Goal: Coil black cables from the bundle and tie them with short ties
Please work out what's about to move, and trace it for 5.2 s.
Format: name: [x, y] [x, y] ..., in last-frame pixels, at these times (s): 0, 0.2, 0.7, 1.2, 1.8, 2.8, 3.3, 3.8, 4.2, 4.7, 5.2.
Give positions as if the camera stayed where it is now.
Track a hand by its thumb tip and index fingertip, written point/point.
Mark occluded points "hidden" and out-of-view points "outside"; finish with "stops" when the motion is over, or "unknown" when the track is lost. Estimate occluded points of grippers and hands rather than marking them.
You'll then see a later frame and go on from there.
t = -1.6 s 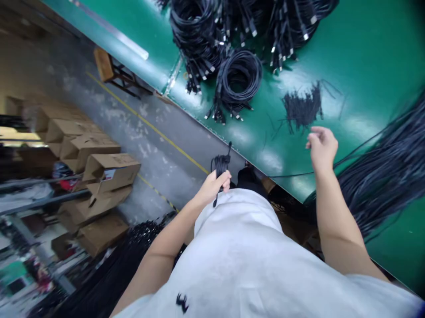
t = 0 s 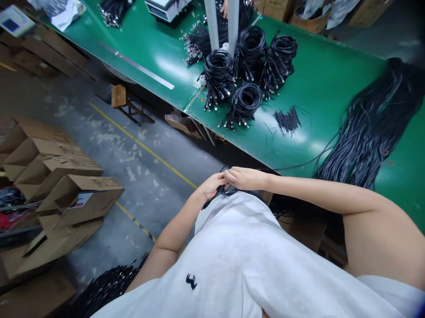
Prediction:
black cable: [227, 181] [230, 179] [233, 167] [241, 159] [249, 142] [294, 130] [263, 91] [242, 88] [245, 92] [245, 92] hidden
black cable: [315, 157] [315, 157] [315, 157] [315, 157] [315, 157] [315, 157] [315, 157] [315, 157] [295, 172] [281, 168] [263, 158]
left hand: [234, 180]/[228, 182] [237, 178]/[232, 179] [235, 166]/[237, 157] [241, 167]/[239, 153] [242, 156]/[242, 146] [271, 128]/[273, 138] [250, 90]/[249, 90] [233, 102]/[237, 96] [237, 108]/[239, 105] unknown
right hand: [230, 182]/[231, 179] [232, 179]/[235, 178] [237, 165]/[236, 166] [242, 163]/[240, 161] [245, 154]/[245, 155] [292, 137]/[292, 134] [268, 89]/[267, 94] [243, 94]/[250, 90] [266, 176]/[264, 175] [257, 191]/[253, 192] [263, 210]/[263, 209]

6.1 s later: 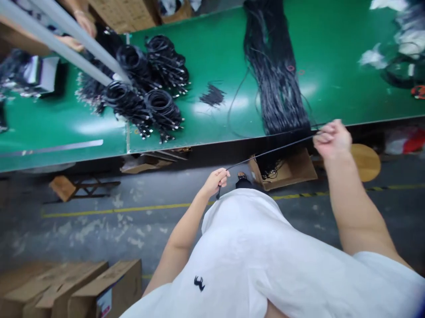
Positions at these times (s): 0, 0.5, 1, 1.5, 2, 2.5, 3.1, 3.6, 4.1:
black cable: [272, 151] [230, 171] [219, 183] [199, 185] [169, 189] [182, 183] [228, 175] [216, 179] [165, 183]
left hand: [227, 172]/[227, 178] [215, 180]/[223, 179] [210, 185]/[216, 180] [179, 185]/[186, 181] [141, 188]/[146, 182] [169, 176]/[175, 177] [222, 166]/[228, 174] [201, 172]/[209, 173] [125, 191]/[127, 192]
right hand: [339, 110]/[340, 128] [241, 167]/[240, 164] [233, 185]/[232, 185] [250, 151]/[249, 154] [264, 131]/[265, 135] unknown

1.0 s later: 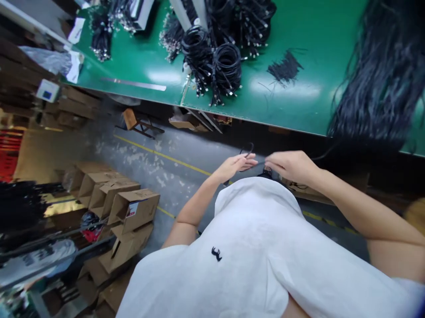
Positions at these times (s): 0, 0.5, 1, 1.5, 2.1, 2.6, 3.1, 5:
black cable: [256, 159] [234, 154] [209, 144] [226, 139] [274, 152] [255, 154] [213, 134] [224, 143]
left hand: [248, 156]/[253, 155] [219, 144]/[228, 143] [190, 132]/[197, 128] [214, 132]/[219, 135] [270, 142]/[271, 153] [245, 140]/[254, 143] [183, 125]/[185, 125] [201, 129]/[196, 136]
right hand: [269, 166]/[267, 167] [302, 143]/[299, 147] [336, 126]/[333, 131] unknown

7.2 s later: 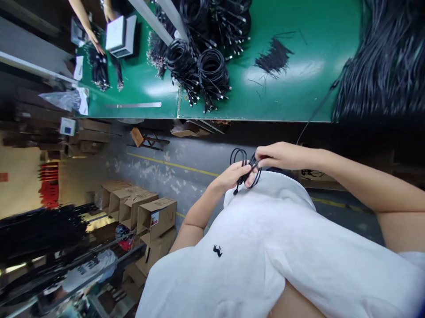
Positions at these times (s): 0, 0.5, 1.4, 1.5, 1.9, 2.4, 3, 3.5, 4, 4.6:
black cable: [246, 168] [220, 159] [226, 164] [223, 161] [243, 171] [243, 189] [229, 173] [221, 168] [242, 169] [262, 128]
left hand: [251, 165]/[254, 171] [196, 150]/[204, 156] [194, 156]/[201, 163] [204, 153]/[207, 157] [255, 175]/[254, 177] [245, 210]/[251, 211] [217, 175]/[221, 177] [209, 169]/[212, 176] [235, 162]/[235, 166] [262, 118]/[257, 127]
right hand: [258, 161]/[263, 162] [299, 144]/[298, 150] [295, 150]/[297, 149] [294, 159]/[296, 155] [260, 173]/[262, 176] [255, 187]/[246, 171] [234, 161]/[240, 161] [227, 159]/[230, 160] [238, 151]/[235, 152] [255, 127]/[254, 129]

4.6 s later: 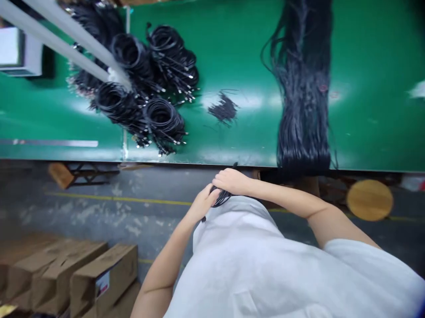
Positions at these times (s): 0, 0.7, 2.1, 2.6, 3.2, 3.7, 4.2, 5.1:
black cable: [221, 192] [211, 175] [206, 192] [203, 215] [202, 190] [213, 186] [214, 180] [223, 164]
short black tie: hidden [240, 122] [207, 196] [201, 205] [199, 182] hidden hidden hidden
left hand: [219, 189]/[217, 192] [204, 170]/[208, 177] [206, 194]/[205, 200] [210, 208]/[204, 209] [203, 194]/[201, 174] [216, 179]/[213, 173] [217, 172]/[215, 166] [217, 168]/[218, 167]
right hand: [214, 189]/[215, 188] [238, 123]/[238, 125] [211, 196]/[210, 196] [206, 209]/[209, 204] [206, 190]/[212, 187] [212, 178]/[216, 176] [213, 174]/[215, 173] [217, 168]/[222, 177]

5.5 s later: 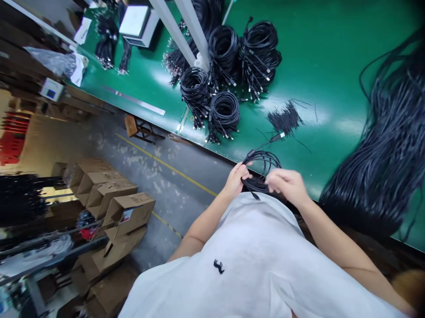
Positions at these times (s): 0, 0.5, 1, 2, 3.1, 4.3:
black cable: [261, 170] [252, 110] [227, 105] [169, 119] [220, 89] [254, 75]
bunch of coiled black cables: [224, 109] [224, 109] [224, 109] [221, 108] [229, 40] [229, 40]
left hand: [246, 164]/[250, 164] [235, 113]/[239, 109] [212, 105]/[217, 108] [157, 112]/[163, 118] [201, 87]/[208, 88] [226, 77]/[235, 81]
right hand: [265, 172]/[264, 177] [257, 113]/[259, 117] [236, 114]/[233, 115] [225, 110]/[225, 102] [248, 66]/[239, 74] [259, 82]/[260, 81]

